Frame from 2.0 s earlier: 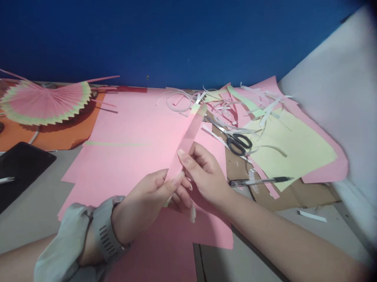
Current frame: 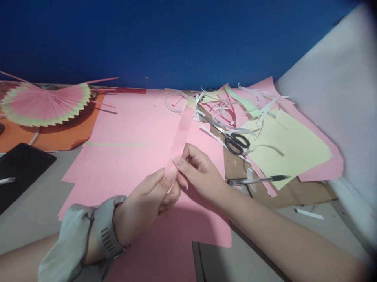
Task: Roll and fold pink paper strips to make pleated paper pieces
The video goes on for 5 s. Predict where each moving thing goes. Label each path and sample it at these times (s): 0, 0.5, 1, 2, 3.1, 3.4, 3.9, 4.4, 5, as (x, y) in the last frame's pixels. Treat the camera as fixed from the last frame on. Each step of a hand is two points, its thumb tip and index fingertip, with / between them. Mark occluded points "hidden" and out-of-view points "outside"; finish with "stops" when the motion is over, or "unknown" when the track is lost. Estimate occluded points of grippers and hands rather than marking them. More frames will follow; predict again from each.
pleated pink paper strip with yellow-green ends: (180, 144) (188, 145) (185, 148) (198, 133) (180, 131) (176, 124) (172, 121) (168, 117) (179, 131)
left hand: (176, 170)/(172, 198) (183, 173)/(189, 202) (192, 183)/(207, 216) (179, 172)/(183, 193) (170, 164)/(172, 186) (171, 164)/(174, 183) (170, 162)/(170, 183) (169, 162)/(173, 186) (178, 175)/(177, 198)
right hand: (173, 160)/(185, 167) (173, 162)/(186, 186) (175, 162)/(189, 185) (179, 156)/(183, 173) (179, 161)/(185, 179) (174, 159)/(176, 175) (173, 157)/(183, 172) (171, 165)/(180, 177) (177, 159)/(177, 179)

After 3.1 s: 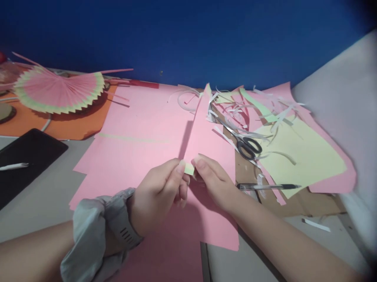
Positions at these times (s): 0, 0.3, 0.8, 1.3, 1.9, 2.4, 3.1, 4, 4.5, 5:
pleated pink paper strip with yellow-green ends: (199, 129) (195, 122) (192, 119) (187, 114) (198, 130) (206, 130) (199, 149) (201, 169) (203, 180) (202, 192)
left hand: (185, 162)/(186, 186) (186, 163)/(188, 182) (185, 161)/(184, 182) (185, 161)/(187, 185) (193, 175)/(190, 197) (199, 182)/(190, 195) (199, 179)/(195, 198) (202, 190)/(197, 208) (203, 193)/(196, 219) (203, 194)/(188, 211)
right hand: (194, 161)/(199, 179) (191, 158)/(191, 174) (190, 156)/(197, 172) (186, 164)/(194, 176) (195, 158)/(192, 179) (194, 162)/(194, 181) (194, 161)/(195, 185) unknown

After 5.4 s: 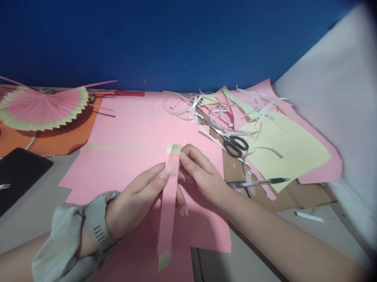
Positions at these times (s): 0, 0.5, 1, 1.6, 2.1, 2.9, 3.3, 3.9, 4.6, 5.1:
pleated pink paper strip with yellow-green ends: (169, 201) (164, 214) (182, 220) (180, 224) (180, 228) (178, 227) (177, 233) (181, 230) (172, 231) (176, 229)
left hand: (176, 170)/(186, 201) (176, 171)/(186, 203) (169, 169)/(168, 184) (168, 175)/(164, 186) (168, 179)/(162, 188) (173, 175)/(167, 188) (176, 183)/(169, 198) (176, 184)/(174, 203) (180, 186)/(171, 197) (182, 184)/(165, 191)
right hand: (183, 155)/(184, 168) (175, 162)/(176, 169) (176, 164)/(179, 175) (173, 177)/(182, 181) (174, 180)/(185, 183) (177, 169)/(183, 181) (173, 180)/(187, 187) (171, 178)/(191, 184) (177, 166)/(187, 186) (172, 173)/(184, 186)

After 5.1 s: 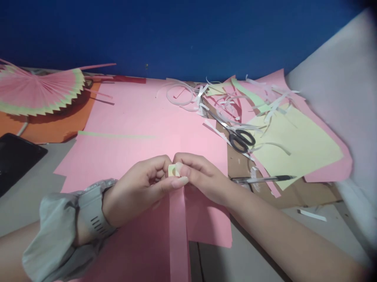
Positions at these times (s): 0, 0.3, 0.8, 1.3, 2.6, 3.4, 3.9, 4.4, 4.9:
pleated pink paper strip with yellow-green ends: (178, 225) (178, 223) (171, 216) (164, 220) (161, 223) (164, 224) (171, 221) (167, 222) (167, 202)
left hand: (185, 178)/(166, 184) (177, 169)/(165, 184) (170, 156)/(164, 177) (170, 157)/(164, 178) (171, 163)/(166, 181) (181, 173)/(171, 187) (175, 169)/(169, 190) (174, 167)/(169, 191) (183, 165)/(194, 199)
right hand: (175, 166)/(187, 180) (176, 162)/(186, 175) (184, 158)/(184, 174) (179, 159)/(186, 175) (170, 168)/(172, 157) (172, 162)/(180, 175) (173, 161)/(183, 173) (175, 157)/(185, 170) (185, 148)/(183, 162)

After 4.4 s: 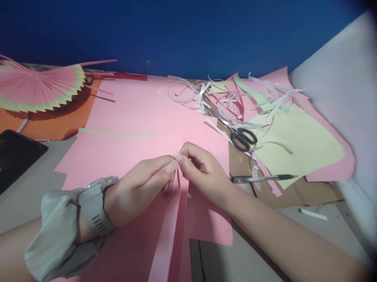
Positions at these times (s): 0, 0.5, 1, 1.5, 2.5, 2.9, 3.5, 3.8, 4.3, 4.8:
pleated pink paper strip with yellow-green ends: (168, 219) (169, 200) (179, 202) (177, 193) (177, 179) (176, 169) (171, 156) (171, 147) (165, 138) (168, 129)
left hand: (175, 164)/(171, 188) (184, 163)/(195, 197) (178, 163)/(176, 185) (170, 154)/(163, 180) (174, 163)/(165, 181) (175, 162)/(166, 180) (170, 162)/(161, 181) (174, 162)/(166, 183) (169, 153)/(163, 175) (175, 161)/(168, 178)
right hand: (176, 155)/(187, 168) (187, 146)/(185, 160) (174, 151)/(182, 162) (172, 162)/(184, 166) (176, 166)/(189, 174) (175, 164)/(189, 172) (175, 165)/(189, 175) (177, 162)/(188, 173) (175, 165)/(188, 175) (178, 163)/(188, 172)

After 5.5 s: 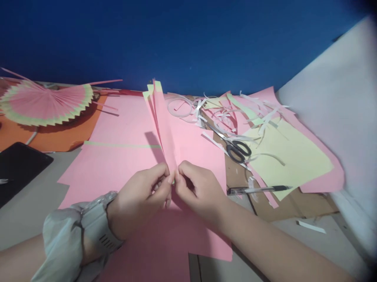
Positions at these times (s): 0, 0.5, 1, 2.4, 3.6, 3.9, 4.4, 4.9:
pleated pink paper strip with yellow-green ends: (165, 136) (174, 142) (170, 138) (174, 139) (199, 134) (233, 140) (238, 151) (240, 153)
left hand: (172, 176)/(167, 192) (175, 174)/(169, 195) (173, 173)/(168, 198) (174, 175)/(171, 204) (184, 189)/(175, 203) (182, 176)/(177, 197) (182, 181)/(171, 201) (181, 182)/(171, 200)
right hand: (178, 176)/(187, 186) (183, 166)/(187, 182) (179, 169)/(184, 172) (169, 175)/(173, 171) (176, 172)/(176, 188) (184, 166)/(186, 176) (183, 167)/(188, 180) (179, 171)/(185, 187)

